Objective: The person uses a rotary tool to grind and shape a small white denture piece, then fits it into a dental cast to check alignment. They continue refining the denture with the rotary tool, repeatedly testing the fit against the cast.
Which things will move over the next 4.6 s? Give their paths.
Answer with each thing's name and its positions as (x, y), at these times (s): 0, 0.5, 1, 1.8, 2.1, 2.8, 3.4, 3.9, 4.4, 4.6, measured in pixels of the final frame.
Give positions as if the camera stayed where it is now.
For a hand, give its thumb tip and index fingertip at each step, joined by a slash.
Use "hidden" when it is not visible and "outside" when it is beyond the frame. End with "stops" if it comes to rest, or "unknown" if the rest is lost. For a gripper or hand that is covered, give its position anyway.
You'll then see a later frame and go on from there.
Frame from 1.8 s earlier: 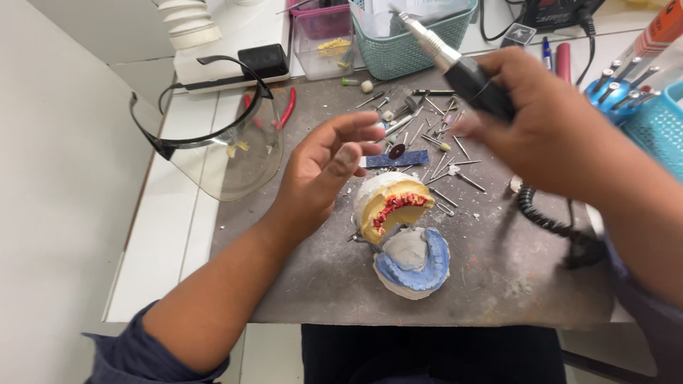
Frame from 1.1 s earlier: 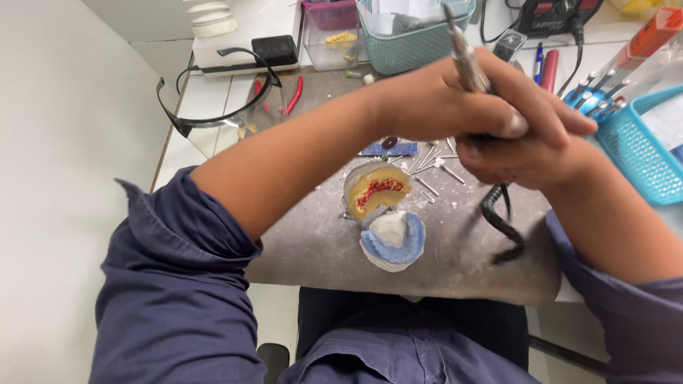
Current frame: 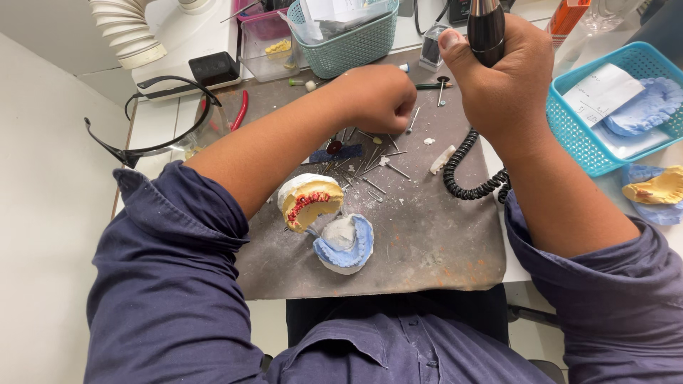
black and silver rotary handpiece: (486, 30) (397, 100) (411, 95) (422, 125) (421, 133) (415, 133) (389, 155) (388, 155) (389, 149) (383, 151)
thin metal bur: hidden hidden hidden hidden hidden (314, 130) (294, 112) (293, 115) (301, 113) (307, 118)
right hand: (449, 36)/(474, 73) (370, 112)/(401, 118) (383, 108)/(417, 110) (392, 137)/(415, 135) (390, 145)/(411, 140) (385, 145)/(405, 138) (373, 171)/(388, 152) (373, 171)/(387, 149) (374, 166)/(387, 147) (369, 166)/(382, 145)

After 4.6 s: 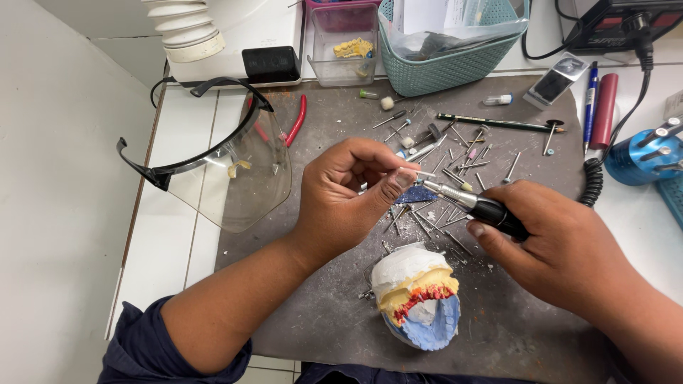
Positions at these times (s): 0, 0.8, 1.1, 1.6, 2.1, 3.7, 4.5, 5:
black and silver rotary handpiece: (494, 214) (498, 210) (496, 211) (500, 207) (493, 213) (544, 148) (541, 161) (535, 168)
left hand: (406, 179)/(397, 166) (401, 176)/(391, 161) (401, 175)/(391, 159) (409, 184)/(417, 157) (416, 191)/(423, 173) (389, 173)/(396, 155) (387, 172)/(396, 160) unknown
right hand: (474, 231)/(489, 204) (476, 228)/(491, 203) (474, 228)/(489, 204) (479, 225)/(503, 189) (472, 233)/(507, 191) (570, 142)/(548, 151) (556, 141)/(536, 153) unknown

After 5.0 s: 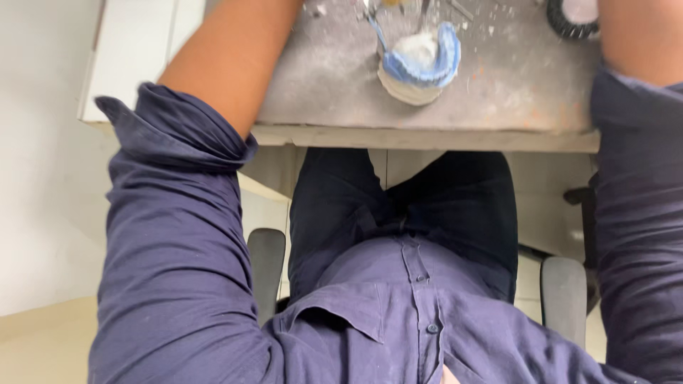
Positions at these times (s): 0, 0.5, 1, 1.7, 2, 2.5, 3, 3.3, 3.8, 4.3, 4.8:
yellow and blue dental cast on hinged articulator: (414, 37) (414, 37) (414, 37) (414, 37) (414, 37) (414, 37) (414, 37) (414, 37) (414, 37) (421, 15) outside

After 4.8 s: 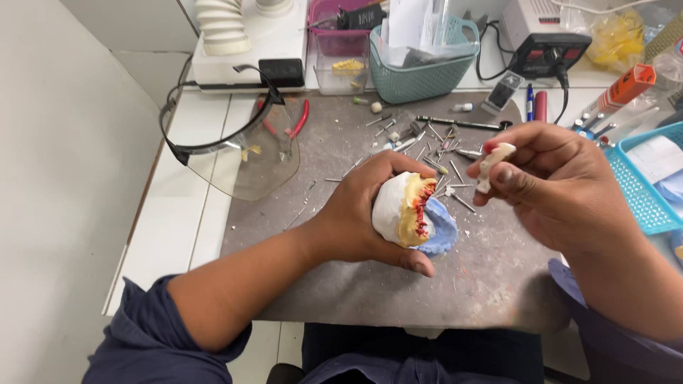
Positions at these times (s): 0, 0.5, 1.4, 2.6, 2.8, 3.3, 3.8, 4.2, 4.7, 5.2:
yellow and blue dental cast on hinged articulator: (414, 213) (406, 200) (402, 201) (403, 202) (402, 202) (405, 204) (400, 203) (402, 210) (399, 205) (404, 212)
small white denture piece: (492, 164) (481, 150) (441, 198) (440, 212) (439, 215) (436, 211) (429, 204) (436, 211) stops
left hand: (425, 274)/(427, 180) (428, 256)/(410, 167) (433, 252)/(414, 159) (433, 233)/(416, 163) (432, 230)/(416, 165) (430, 224)/(419, 161) (434, 228)/(415, 157) (433, 236)/(417, 158) (426, 216)/(418, 163) (431, 239)/(418, 161)
right hand: (507, 170)/(496, 154) (504, 156)/(491, 144) (455, 221)/(447, 181) (455, 227)/(445, 195) (456, 229)/(449, 205) (450, 229)/(445, 205) (441, 225)/(437, 194) (449, 230)/(441, 190) (444, 238)/(435, 201) (450, 228)/(436, 200)

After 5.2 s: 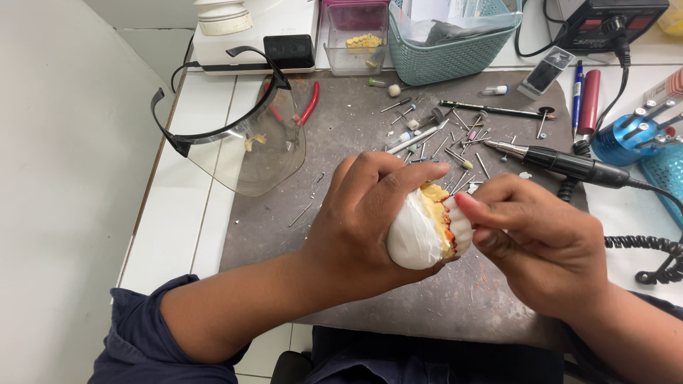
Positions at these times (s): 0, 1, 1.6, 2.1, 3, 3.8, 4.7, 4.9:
yellow and blue dental cast on hinged articulator: (420, 224) (426, 229) (427, 225) (424, 224) (439, 237) (428, 284) (438, 276) (439, 272)
small white denture piece: (459, 223) (461, 231) (459, 215) (456, 214) (469, 230) (434, 196) (451, 237) (452, 231)
left hand: (450, 259)/(440, 171) (455, 256)/(442, 192) (457, 252)/(437, 182) (454, 255)/(434, 180) (462, 266)/(456, 201) (390, 233)/(460, 227) (433, 259)/(468, 251) (437, 261)/(461, 267)
right hand: (474, 244)/(460, 210) (471, 251)/(484, 261) (471, 242)/(473, 247) (471, 237)/(472, 240) (473, 241)/(481, 247) (506, 228)/(501, 196) (469, 239)/(470, 220) (465, 234)/(464, 216)

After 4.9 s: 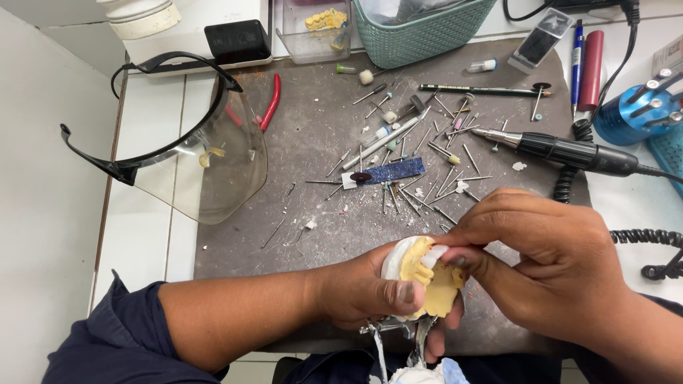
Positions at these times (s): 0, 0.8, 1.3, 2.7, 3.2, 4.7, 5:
yellow and blue dental cast on hinged articulator: (423, 299) (424, 307) (426, 310) (428, 307) (426, 308) (426, 262) (426, 262)
small white denture piece: (434, 255) (440, 268) (453, 287) (460, 281) (458, 283) (521, 224) (513, 248)
left hand: (418, 294)/(448, 285) (418, 304)/(449, 286) (426, 326)/(455, 289) (429, 328)/(450, 292) (427, 333)/(449, 289) (407, 277)/(427, 197) (486, 267)/(510, 214)
right hand: (449, 257)/(446, 238) (451, 279)/(446, 253) (468, 279)/(466, 254) (480, 286)/(482, 256) (490, 294)/(491, 260) (548, 226)/(507, 224) (545, 249)/(491, 227)

